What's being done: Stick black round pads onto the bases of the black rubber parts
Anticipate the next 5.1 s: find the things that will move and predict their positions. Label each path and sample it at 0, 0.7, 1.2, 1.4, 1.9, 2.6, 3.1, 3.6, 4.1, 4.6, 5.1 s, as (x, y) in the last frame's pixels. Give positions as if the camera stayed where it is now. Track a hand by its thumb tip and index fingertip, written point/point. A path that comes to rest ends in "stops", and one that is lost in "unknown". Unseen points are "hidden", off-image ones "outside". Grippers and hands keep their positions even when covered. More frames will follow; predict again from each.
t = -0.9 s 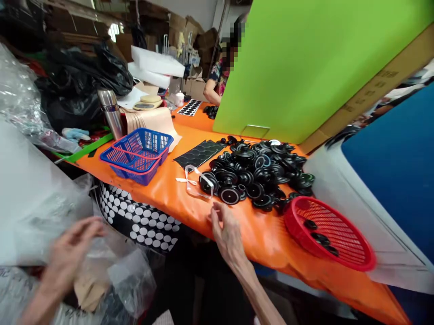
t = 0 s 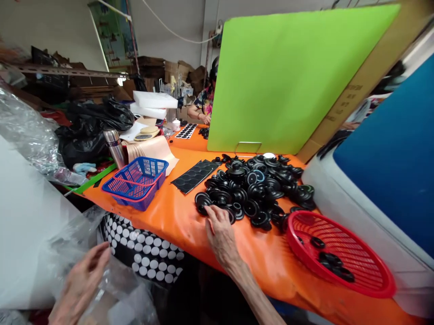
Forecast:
sheet of black round pads: (195, 175) (191, 185) (182, 215) (185, 225) (187, 222) (181, 220) stops
black rubber part: (202, 202) (202, 202) (202, 202) (202, 202) (202, 202) (202, 202) (208, 212) (199, 218) (208, 248) (212, 258) (211, 269)
black rubber part: hidden hidden hidden (213, 216) (213, 216) (213, 216) (214, 219) (215, 223) (262, 247) (258, 244) (258, 244)
black round pad: hidden hidden hidden hidden (179, 235) (207, 245) (231, 255) (233, 215) (234, 238) (234, 270) (218, 270)
left hand: (111, 252)/(110, 248) (179, 191)/(176, 188) (168, 230)/(165, 231) (172, 246)/(167, 248) (169, 255)/(170, 254) (189, 250)/(186, 250) (225, 226)/(222, 214) (199, 215)/(203, 215) (201, 235)/(210, 240) (216, 259)/(215, 250) (211, 276)/(212, 252)
right hand: (211, 218)/(204, 207) (213, 217)/(207, 210) (216, 228)/(214, 215) (205, 248)/(205, 241) (175, 255)/(178, 246) (197, 265)/(186, 256) (239, 257)/(237, 261) (223, 232)/(233, 217) (248, 241)/(265, 228) (243, 272)/(246, 251) (229, 270)/(229, 276)

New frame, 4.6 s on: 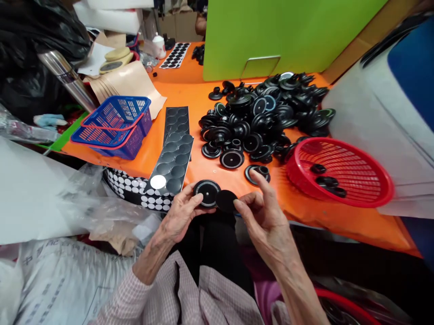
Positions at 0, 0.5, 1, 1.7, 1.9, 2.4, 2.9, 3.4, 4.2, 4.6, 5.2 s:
black rubber part: (206, 193) (205, 202) (205, 202) (203, 203) (202, 203) (199, 205) (196, 209) (191, 214) (183, 212) (148, 162) (123, 119)
black round pad: (227, 200) (212, 201) (209, 202) (205, 205) (204, 205) (200, 206) hidden hidden hidden hidden (123, 119)
left hand: (208, 193)/(208, 186) (203, 208)/(204, 188) (202, 210)/(206, 191) (201, 203)/(201, 193) (200, 203)/(199, 193) (200, 203)/(195, 187) (188, 193)/(200, 197) (179, 197)/(195, 200) (173, 201)/(188, 204) (142, 159)/(152, 165) unknown
right hand: (236, 201)/(241, 182) (222, 201)/(221, 205) (216, 201)/(214, 207) (213, 204)/(212, 209) (213, 205)/(211, 210) (205, 206)/(204, 206) (195, 213)/(193, 204) (191, 219)/(192, 209) (182, 221)/(181, 213) (185, 211)/(189, 197) (176, 197)/(177, 199)

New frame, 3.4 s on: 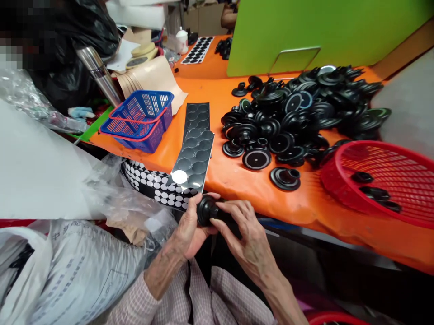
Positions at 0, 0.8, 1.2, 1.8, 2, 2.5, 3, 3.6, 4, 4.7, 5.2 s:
black rubber part: (207, 210) (198, 208) (167, 155) (144, 112) stops
black rubber part: (256, 159) (256, 159) (256, 159) (256, 159) (256, 159) (256, 159) (256, 159) (253, 157) (248, 183) (231, 198) (231, 199)
black round pad: hidden hidden hidden hidden hidden (202, 184) (199, 189) (279, 206) (275, 206) (237, 200) (235, 201)
left hand: (200, 191)/(216, 196) (191, 196)/(207, 200) (168, 150)/(176, 157) unknown
right hand: (212, 215)/(213, 205) (203, 216)/(202, 208) (205, 206)/(209, 193) (196, 191)/(195, 194) (201, 188)/(199, 195) (198, 187)/(198, 187) (207, 204)/(197, 194) (290, 212)/(279, 211) (292, 207)/(287, 215) (253, 201)/(248, 207) (247, 201)/(243, 207)

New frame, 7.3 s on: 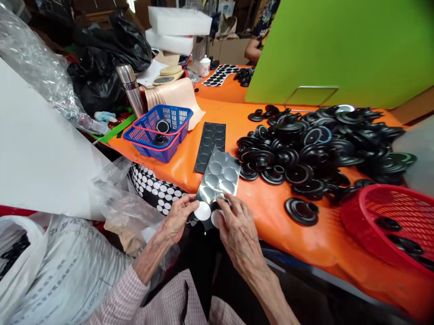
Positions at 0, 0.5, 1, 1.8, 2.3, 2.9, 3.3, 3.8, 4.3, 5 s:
sheet of black round pads: (217, 187) (217, 182) (204, 185) (204, 185) (204, 185) (204, 185) (204, 185) (204, 185) (204, 185) (209, 185)
black rubber part: (301, 211) (301, 211) (301, 211) (279, 216) (267, 231) (265, 232) (259, 230) (251, 226) hidden hidden
black round pad: hidden (220, 189) (244, 214) (318, 258) (279, 236) (270, 234) (266, 233) (254, 227) hidden hidden
left hand: (206, 200)/(205, 196) (203, 195)/(203, 191) (248, 214)/(247, 218) (289, 213)/(291, 218) (277, 241)/(280, 224) (272, 244)/(276, 221) (268, 233)/(266, 222) (255, 222)/(256, 212) (183, 144)/(180, 147) (212, 194)/(209, 187)
right hand: (216, 209)/(210, 202) (228, 191)/(220, 190) (254, 225)/(251, 218) (341, 268)/(346, 259) (304, 243)/(293, 247) (289, 239)/(281, 243) (284, 238)/(278, 242) (265, 225)/(260, 229) (210, 128)/(207, 132) (216, 198)/(216, 196)

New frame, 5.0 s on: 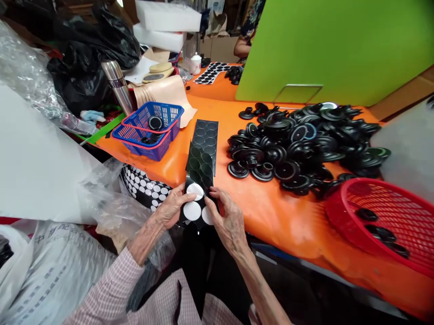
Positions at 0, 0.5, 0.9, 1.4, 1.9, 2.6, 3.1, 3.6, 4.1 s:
sheet of black round pads: (199, 185) (215, 184) stops
black rubber part: hidden hidden hidden (244, 144) (228, 163) (223, 171) (223, 173) (234, 195) (235, 207)
black round pad: hidden (221, 204) (264, 196) (265, 212) (259, 161) (264, 174) (257, 208) (259, 209) (238, 209)
left hand: (202, 194)/(200, 187) (225, 191)/(214, 194) (262, 164)/(250, 152) (237, 147)/(237, 138) (223, 163)/(224, 154) (213, 161)/(213, 168) (235, 179)/(228, 170) (225, 181)/(235, 188) (228, 198)/(241, 199)
right hand: (207, 197)/(207, 195) (223, 211)/(219, 200) (279, 201)/(268, 207) (279, 217)/(280, 209) (267, 166)/(262, 170) (280, 175)/(276, 179) (270, 211)/(269, 210) (273, 208)/(267, 210) (251, 212)/(247, 213)

